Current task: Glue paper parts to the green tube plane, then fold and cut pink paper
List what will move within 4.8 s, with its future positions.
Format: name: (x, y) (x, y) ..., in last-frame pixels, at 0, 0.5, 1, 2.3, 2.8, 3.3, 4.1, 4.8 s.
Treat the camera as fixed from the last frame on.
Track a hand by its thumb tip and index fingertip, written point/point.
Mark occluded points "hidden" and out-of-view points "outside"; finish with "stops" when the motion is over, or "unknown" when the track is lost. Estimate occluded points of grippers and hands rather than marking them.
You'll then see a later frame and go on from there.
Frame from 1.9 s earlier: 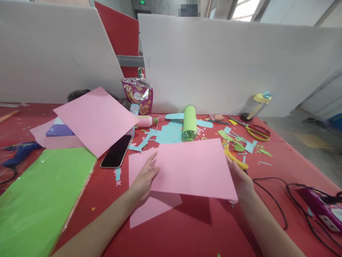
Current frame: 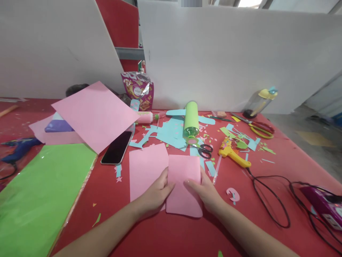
pink paper sheet: (184, 184) (185, 185) (183, 183) (184, 183) (183, 183) (180, 178) (181, 181) (184, 189)
left hand: (176, 180)/(175, 164) (179, 180)/(181, 167) (177, 178)/(176, 165) (176, 179)/(178, 168) (176, 180)/(175, 170) (172, 175)/(172, 164) (173, 176)/(175, 166) (176, 180)/(179, 172)
right hand: (185, 178)/(187, 166) (185, 179)/(187, 166) (186, 179)/(188, 165) (187, 180)/(187, 167) (186, 179)/(186, 168) (187, 180)/(185, 174) (191, 173)/(195, 179) (199, 167)/(205, 175)

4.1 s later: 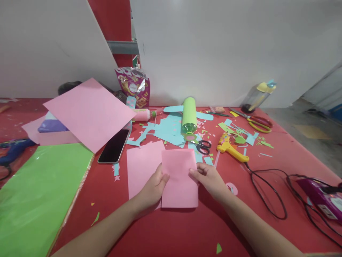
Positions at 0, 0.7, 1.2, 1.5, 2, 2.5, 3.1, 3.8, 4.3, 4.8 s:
pink paper sheet: (180, 178) (183, 185) (184, 189) (181, 185) (191, 156) (177, 174) (181, 180) (181, 187) stops
left hand: (171, 172)/(173, 163) (175, 177)/(177, 169) (177, 179)/(179, 168) (175, 177)/(175, 162) (162, 160)/(170, 171) (169, 168)/(173, 165) (172, 174)/(178, 177) (173, 174)/(172, 185) (174, 178)/(176, 186) (173, 177)/(177, 182)
right hand: (189, 170)/(194, 175) (197, 163)/(204, 171) (204, 159)/(203, 168) (199, 168)/(192, 160) (197, 165)/(203, 174) (187, 176)/(189, 181) (193, 167)/(196, 171) (193, 166)/(202, 177) (195, 164)/(199, 172) (195, 166)/(195, 163)

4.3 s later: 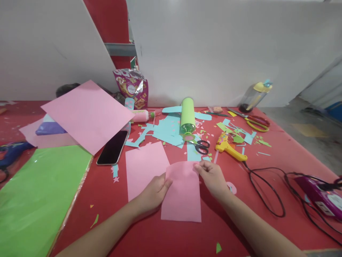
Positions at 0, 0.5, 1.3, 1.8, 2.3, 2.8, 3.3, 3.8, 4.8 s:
pink paper sheet: (182, 191) (182, 188) (185, 200) (185, 200) (185, 200) (175, 190) (176, 191) (175, 191) (172, 182)
pink paper sheet: (146, 175) (146, 175) (146, 175) (146, 175) (146, 175) (139, 173) stops
left hand: (173, 178)/(175, 186) (172, 177)/(176, 182) (179, 201)/(184, 184) (179, 202)/(185, 183) (179, 202)/(185, 183) (175, 186)/(174, 172) (176, 194)/(181, 173) (176, 195)/(180, 174) (175, 191)/(177, 171)
right hand: (194, 164)/(198, 172) (194, 166)/(194, 163) (188, 171)/(188, 175) (189, 176)/(187, 176) (186, 172)/(183, 164) (188, 169)/(185, 166) (182, 175)/(178, 168) (181, 170)/(175, 160) (180, 168)/(176, 165)

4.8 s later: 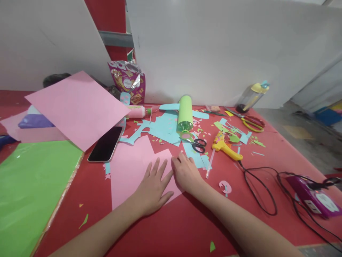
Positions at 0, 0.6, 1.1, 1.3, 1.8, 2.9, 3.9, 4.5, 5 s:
pink paper sheet: (167, 180) (167, 180) (167, 180) (167, 180) (167, 181) (168, 180) (168, 179) (168, 181) (179, 183)
left hand: (170, 190)/(173, 170) (171, 190)/(174, 170) (171, 190)/(173, 171) (171, 191)/(172, 172) (171, 191)/(172, 172) (171, 192)/(173, 171) (169, 183)/(169, 174) (163, 177)/(168, 167) (166, 175)/(171, 159)
right hand: (176, 166)/(173, 163) (181, 174)/(177, 174) (187, 182)/(181, 182) (190, 188)/(184, 188) (197, 201)/(194, 205) (171, 167)/(174, 164) (162, 160)/(156, 153) (164, 159)/(162, 159) (168, 154)/(168, 155)

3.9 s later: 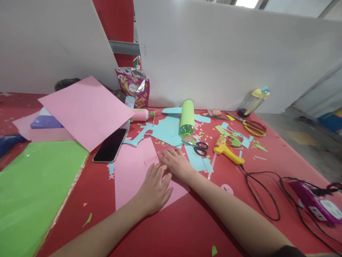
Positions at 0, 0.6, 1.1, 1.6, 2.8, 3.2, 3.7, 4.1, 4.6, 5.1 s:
pink paper sheet: (170, 181) (170, 183) (181, 185) (183, 190) (179, 192) (178, 192) (180, 193) (180, 193) (178, 185) (178, 185)
left hand: (170, 185)/(170, 176) (165, 178)/(170, 169) (168, 177)/(173, 161) (162, 172)/(169, 170) (173, 195)/(172, 176) (172, 195)/(173, 176) (175, 196)/(174, 175) (176, 196)/(175, 174) (173, 187)/(170, 165) (174, 195)/(170, 164)
right hand: (164, 162)/(158, 155) (166, 162)/(164, 161) (170, 156)/(170, 157) (187, 150)/(184, 161) (196, 161)/(192, 155) (197, 161)/(194, 156) (197, 164)/(193, 158) (197, 164)/(193, 158) (196, 159)/(195, 153) (196, 158)/(195, 152)

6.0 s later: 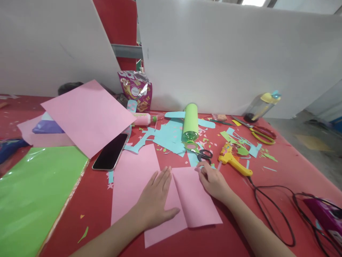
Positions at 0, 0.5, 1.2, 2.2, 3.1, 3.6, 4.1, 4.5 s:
pink paper sheet: (180, 198) (178, 191) (176, 188) (176, 184) (175, 183) (176, 182) (188, 176) (188, 173)
left hand: (175, 208)/(172, 173) (175, 199)/(170, 172) (172, 208)/(169, 170) (174, 201)/(167, 169) (173, 209)/(171, 173) unknown
right hand: (201, 172)/(197, 169) (200, 173)/(199, 163) (200, 171)/(197, 164) (199, 174)/(197, 163) (201, 174)/(195, 167) (202, 179)/(197, 169) (207, 181)/(197, 176) (208, 178)/(198, 177)

